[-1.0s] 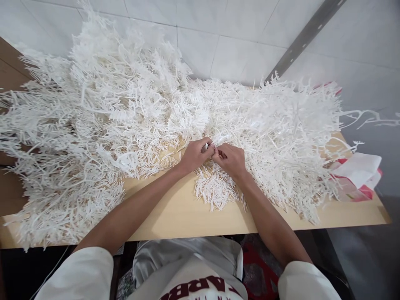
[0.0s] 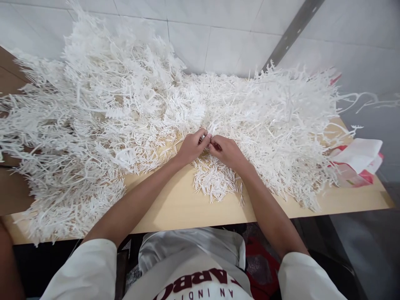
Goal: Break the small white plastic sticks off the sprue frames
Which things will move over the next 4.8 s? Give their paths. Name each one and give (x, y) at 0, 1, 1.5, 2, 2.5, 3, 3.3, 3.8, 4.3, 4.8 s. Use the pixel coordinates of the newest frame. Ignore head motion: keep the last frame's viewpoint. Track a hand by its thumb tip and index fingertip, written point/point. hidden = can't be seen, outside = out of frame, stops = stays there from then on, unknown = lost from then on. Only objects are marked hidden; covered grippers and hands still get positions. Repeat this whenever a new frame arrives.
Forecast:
left hand: (210, 135)/(205, 142) (207, 129)/(204, 134) (210, 134)/(206, 138) (210, 135)/(205, 141) (205, 127)/(202, 133) (209, 132)/(203, 138) (206, 127)/(204, 131) (215, 140)/(208, 133) (209, 130)/(208, 130) (212, 137)/(208, 127)
right hand: (209, 145)/(214, 150) (211, 141)/(209, 136) (209, 145)/(210, 148) (211, 147)/(214, 155) (208, 142)/(210, 137) (208, 146)/(212, 156) (199, 157)/(198, 159) (212, 142)/(215, 122) (220, 134)/(223, 132) (214, 137)/(213, 137)

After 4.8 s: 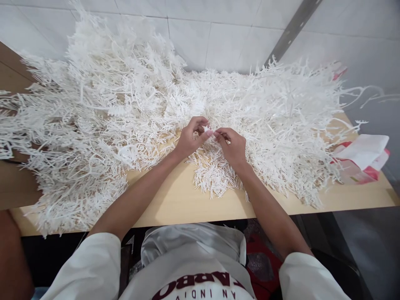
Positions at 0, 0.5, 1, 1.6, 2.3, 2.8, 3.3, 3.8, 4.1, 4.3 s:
left hand: (212, 133)/(208, 123) (211, 131)/(210, 130) (210, 131)/(208, 129) (207, 126)/(204, 129) (209, 133)/(208, 137) (209, 130)/(207, 137) (209, 129)/(207, 133) (208, 129)/(206, 134) (209, 128)/(206, 134) (210, 132)/(209, 136)
right hand: (215, 134)/(214, 134) (213, 134)/(215, 127) (212, 136)/(216, 145) (201, 155)/(210, 165) (212, 141)/(216, 150) (211, 148)/(214, 157) (212, 137)/(220, 139) (212, 147)/(213, 154) (214, 143)/(217, 153) (213, 135)/(215, 126)

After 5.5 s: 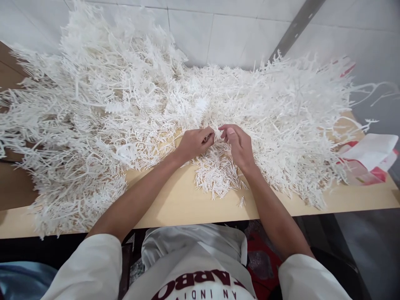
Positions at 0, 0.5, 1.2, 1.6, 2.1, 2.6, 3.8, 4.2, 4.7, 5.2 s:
white plastic branched sprue frame: (201, 113) (201, 115) (199, 113) (195, 110) (195, 108) (193, 106) (167, 97) (141, 80) hidden hidden
white plastic branched sprue frame: hidden hidden hidden hidden hidden hidden hidden (228, 137) (229, 129) (212, 120)
left hand: (212, 135)/(211, 138) (213, 138)/(210, 142) (210, 135)/(209, 137) (205, 126)/(201, 135) (205, 120)/(205, 122) (203, 119)/(205, 122) (157, 85)/(158, 87) (172, 86)/(170, 78) (213, 138)/(222, 127) (206, 117)/(206, 116)
right hand: (227, 130)/(218, 130) (216, 139)/(219, 140) (218, 135)/(218, 125) (218, 144)/(217, 147) (214, 140)/(209, 132) (248, 128)/(245, 131) (222, 137)/(225, 124) (238, 132)/(235, 128) (245, 122)/(245, 121) (239, 126)/(241, 115)

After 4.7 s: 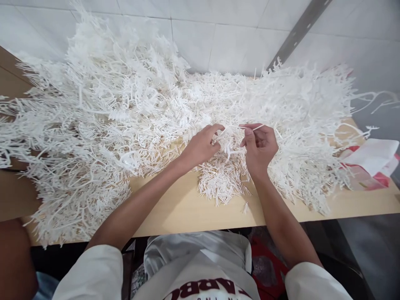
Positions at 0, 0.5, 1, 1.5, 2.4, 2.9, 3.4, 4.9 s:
white plastic branched sprue frame: (233, 136) (216, 127) (218, 134) (217, 137) (226, 145) (225, 139) (227, 148) (214, 141)
left hand: (217, 144)/(225, 133) (210, 124)/(209, 123) (221, 134)/(214, 123) (218, 137)/(214, 132) (231, 150)/(230, 144) (222, 139)/(220, 140) (217, 149)/(219, 149) (212, 136)/(210, 138)
right hand: (249, 130)/(249, 128) (242, 133)/(244, 122) (227, 139)/(228, 125) (223, 144)/(225, 135) (236, 134)/(232, 140) (240, 133)/(234, 141) (255, 125)/(244, 130) (223, 148)/(218, 151)

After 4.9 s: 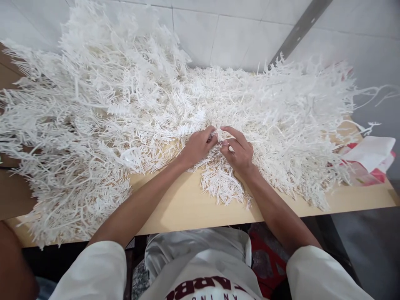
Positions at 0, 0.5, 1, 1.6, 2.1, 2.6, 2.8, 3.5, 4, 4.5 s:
left hand: (215, 132)/(213, 135) (218, 131)/(216, 133) (216, 139)/(216, 135) (215, 135)/(215, 132) (220, 142)/(220, 139) (216, 141)/(216, 137) (215, 129)/(211, 135) (217, 140)/(215, 143) (217, 128)/(210, 135) (218, 134)/(213, 139)
right hand: (227, 145)/(222, 148) (227, 133)/(228, 126) (223, 142)/(223, 147) (224, 138)/(226, 147) (226, 139)/(227, 145) (224, 145)/(224, 152) (226, 151)/(224, 157) (221, 143)/(223, 150) (220, 142)/(224, 143) (219, 142)/(218, 149)

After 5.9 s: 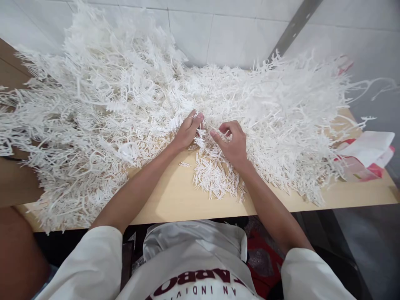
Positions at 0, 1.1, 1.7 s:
left hand: (202, 113)/(204, 124) (216, 128)/(208, 133) (208, 119)/(204, 132)
right hand: (212, 132)/(217, 131) (237, 119)/(231, 118) (206, 137)/(208, 139)

